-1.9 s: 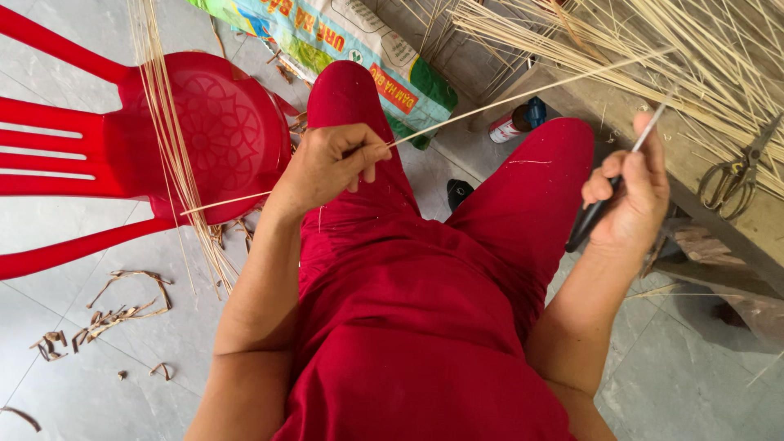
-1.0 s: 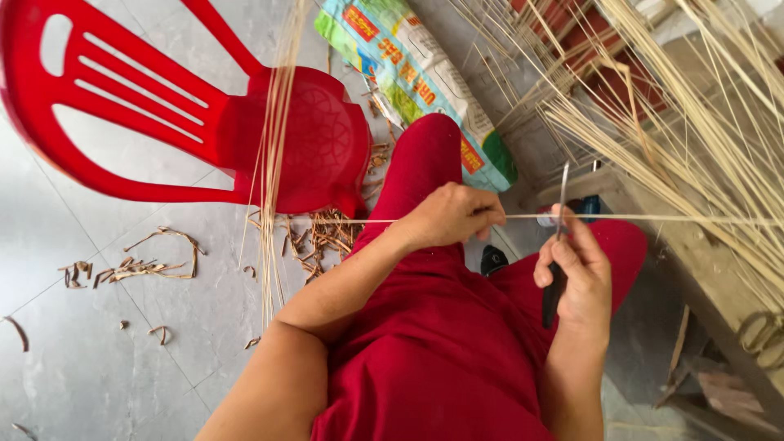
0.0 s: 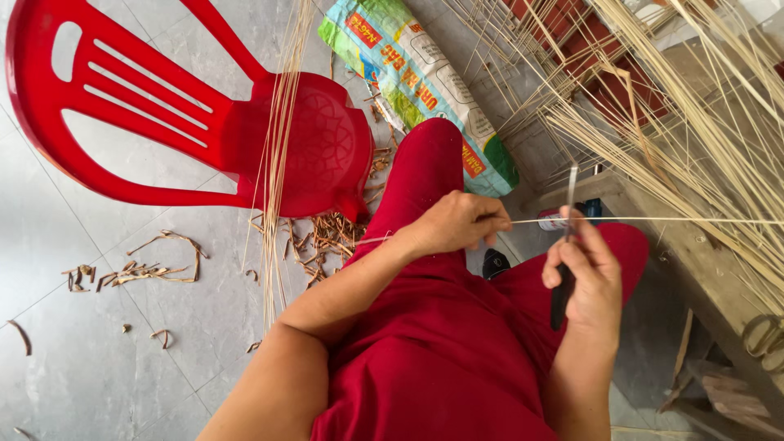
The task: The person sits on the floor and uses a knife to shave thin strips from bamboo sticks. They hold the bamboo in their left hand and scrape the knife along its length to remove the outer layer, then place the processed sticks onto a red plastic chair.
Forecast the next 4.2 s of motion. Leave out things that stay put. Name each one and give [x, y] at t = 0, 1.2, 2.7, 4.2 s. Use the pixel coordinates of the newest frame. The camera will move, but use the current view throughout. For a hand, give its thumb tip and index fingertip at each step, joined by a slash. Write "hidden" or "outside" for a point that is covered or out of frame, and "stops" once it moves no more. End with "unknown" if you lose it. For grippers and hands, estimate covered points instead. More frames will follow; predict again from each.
black-handled knife: [566, 249] [587, 238] [587, 237] [580, 234]
thin bamboo strip: [539, 220] [571, 211] [576, 214] [570, 212]
left hand: [506, 224]/[505, 226] [511, 214]/[510, 216] [508, 218]/[505, 222] [516, 216]/[518, 217]
right hand: [565, 244]/[566, 211] [586, 240]/[589, 205] [587, 240]/[586, 208] [580, 238]/[581, 205]

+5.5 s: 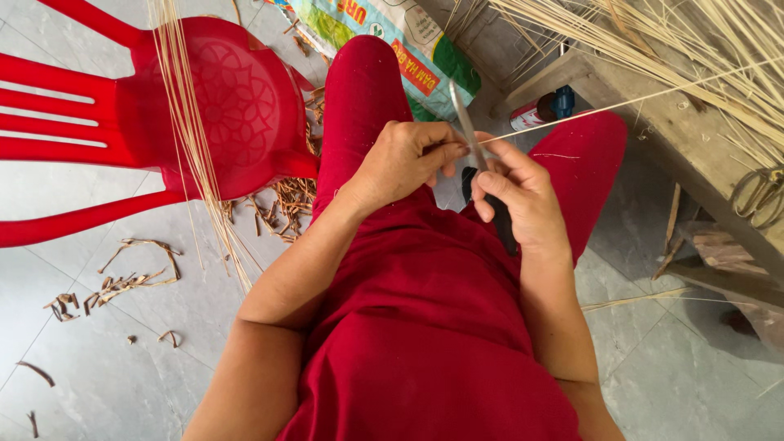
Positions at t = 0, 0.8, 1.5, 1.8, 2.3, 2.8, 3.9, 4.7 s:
black-handled knife: [483, 169] [520, 142] [479, 164] [478, 162] [486, 147] [503, 147] stops
thin bamboo strip: [514, 134] [348, 80] hidden hidden hidden hidden hidden hidden
left hand: [460, 148]/[463, 149] [330, 109]/[341, 106] [181, 246]/[190, 250] [193, 257]/[201, 262] [199, 210]/[181, 206] outside outside outside
right hand: [481, 179]/[474, 140] [521, 145]/[522, 100] [475, 152]/[469, 131] [474, 152]/[466, 131] [485, 136]/[477, 115] [499, 127]/[484, 113] [498, 125]/[484, 116] [503, 123]/[493, 113]

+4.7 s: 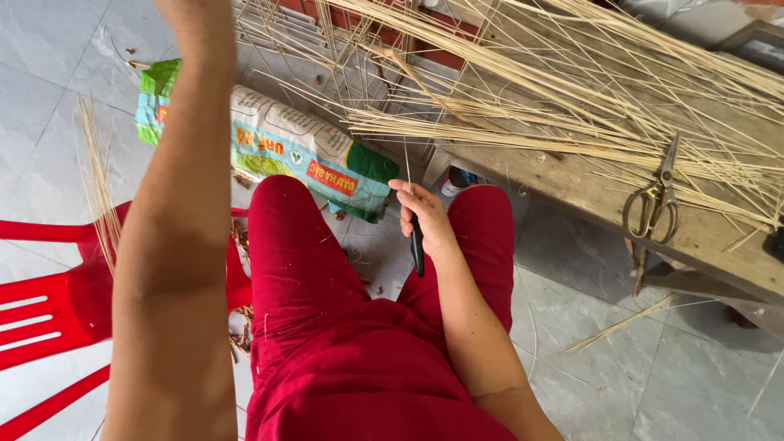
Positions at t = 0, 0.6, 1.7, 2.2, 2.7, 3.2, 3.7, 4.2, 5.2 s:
black-handled knife: [412, 208] [417, 213] [390, 221] [305, 229] [355, 166] [284, 248] [336, 240] [345, 234] [409, 200]
thin bamboo strip: hidden [177, 198] [142, 304] [290, 240] [309, 254] [252, 289] [179, 376] hidden hidden
left hand: outside/[243, 9] [178, 3]/[185, 23] [114, 260]/[125, 259] [283, 301]/[285, 303] [270, 380]/[275, 368] [251, 293]/[266, 285] [137, 334]/[136, 328] [151, 333]/[143, 329] [380, 37]/[387, 42]
right hand: [400, 192]/[392, 185] [405, 199]/[396, 191] [385, 199]/[366, 203] [284, 235]/[280, 231] [331, 161]/[328, 166] [263, 252]/[259, 252] [315, 240]/[311, 234] [325, 232]/[320, 228] [394, 189]/[387, 186]

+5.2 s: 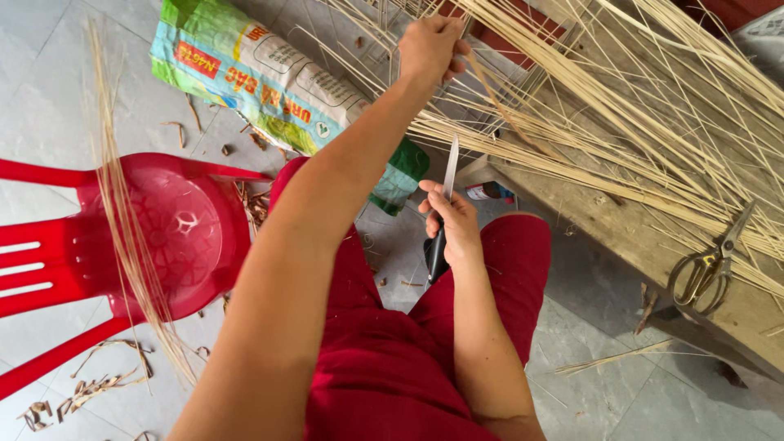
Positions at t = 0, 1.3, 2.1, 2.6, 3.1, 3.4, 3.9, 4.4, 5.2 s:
black-handled knife: [445, 208] [473, 234] [526, 319] [479, 332] [417, 348] [396, 367] [395, 367] [398, 368] [391, 354]
split bamboo stick: hidden hidden [508, 286] [364, 299] [373, 298] [376, 313] [380, 316] [384, 314] [381, 321]
left hand: [460, 18]/[465, 25] outside [339, 179]/[338, 171] [367, 315]/[360, 289] [369, 307]/[364, 293] [370, 321]/[372, 309] [375, 319]/[375, 312] [368, 308]/[376, 311] [365, 328]/[361, 318]
right hand: [433, 194]/[424, 187] [467, 213]/[458, 199] [495, 287]/[488, 275] [382, 257]/[390, 271] [424, 371]/[428, 274] [399, 393]/[408, 298] [399, 397]/[410, 293] [400, 395]/[409, 302] [392, 369]/[400, 296]

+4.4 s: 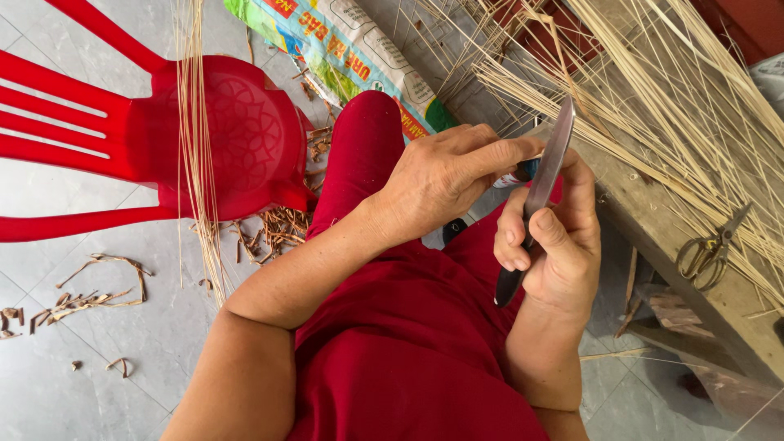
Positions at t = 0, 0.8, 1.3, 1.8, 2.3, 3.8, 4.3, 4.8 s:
black-handled knife: [537, 203] [525, 198] [480, 214] [389, 202] [515, 135] [568, 162] [538, 159] [584, 166]
split bamboo stick: [529, 159] [530, 159] [445, 113] [386, 126] [492, 143] [527, 158] [513, 160] [542, 161]
left hand: [502, 165]/[535, 143] [503, 175]/[518, 150] [436, 151]/[420, 155] [354, 252]/[348, 286] [348, 300]/[341, 307] [432, 206]/[448, 209] [491, 173]/[507, 169] [465, 195]/[475, 207]
right hand: [547, 215]/[553, 151] [532, 203]/[541, 150] [468, 207]/[477, 164] [379, 218]/[390, 156] [499, 145]/[525, 101] [555, 156]/[586, 120] [518, 167]/[548, 129] [573, 158]/[609, 127]

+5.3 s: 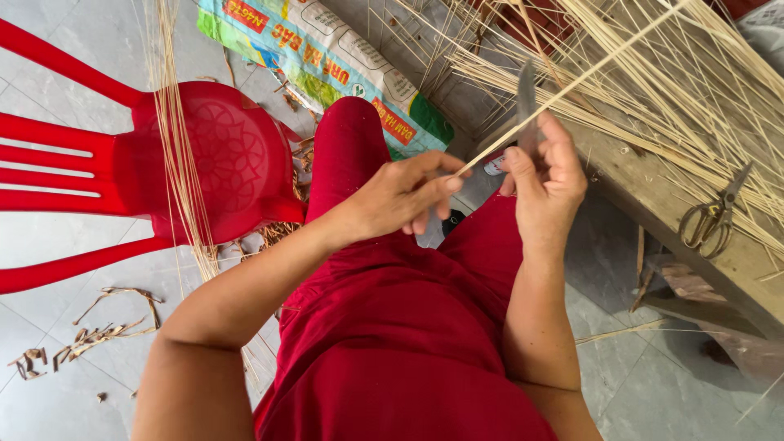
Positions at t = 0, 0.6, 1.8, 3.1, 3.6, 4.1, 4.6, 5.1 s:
black-handled knife: [528, 145] [579, 134] [671, 153] [705, 92] stops
metal scissors: [715, 213] [715, 213] [715, 213] [715, 213] [726, 201] [697, 173] [687, 119] [688, 109]
split bamboo stick: [492, 148] [524, 139] [496, 180] [423, 151] [422, 154] [418, 158] [432, 168] [429, 172]
left hand: [453, 182]/[463, 176] [430, 191]/[437, 204] [371, 229]/[379, 240] [357, 201]/[368, 190] [355, 205]/[366, 195] [344, 206]/[355, 197] [344, 213]/[356, 202] [346, 214]/[357, 203]
right hand: [511, 148]/[538, 111] [552, 141]/[583, 108] [649, 144]/[691, 119] [681, 158]/[707, 141] [703, 222]/[727, 213] [671, 196]/[649, 174] [657, 148]/[636, 132] [645, 143]/[635, 123]

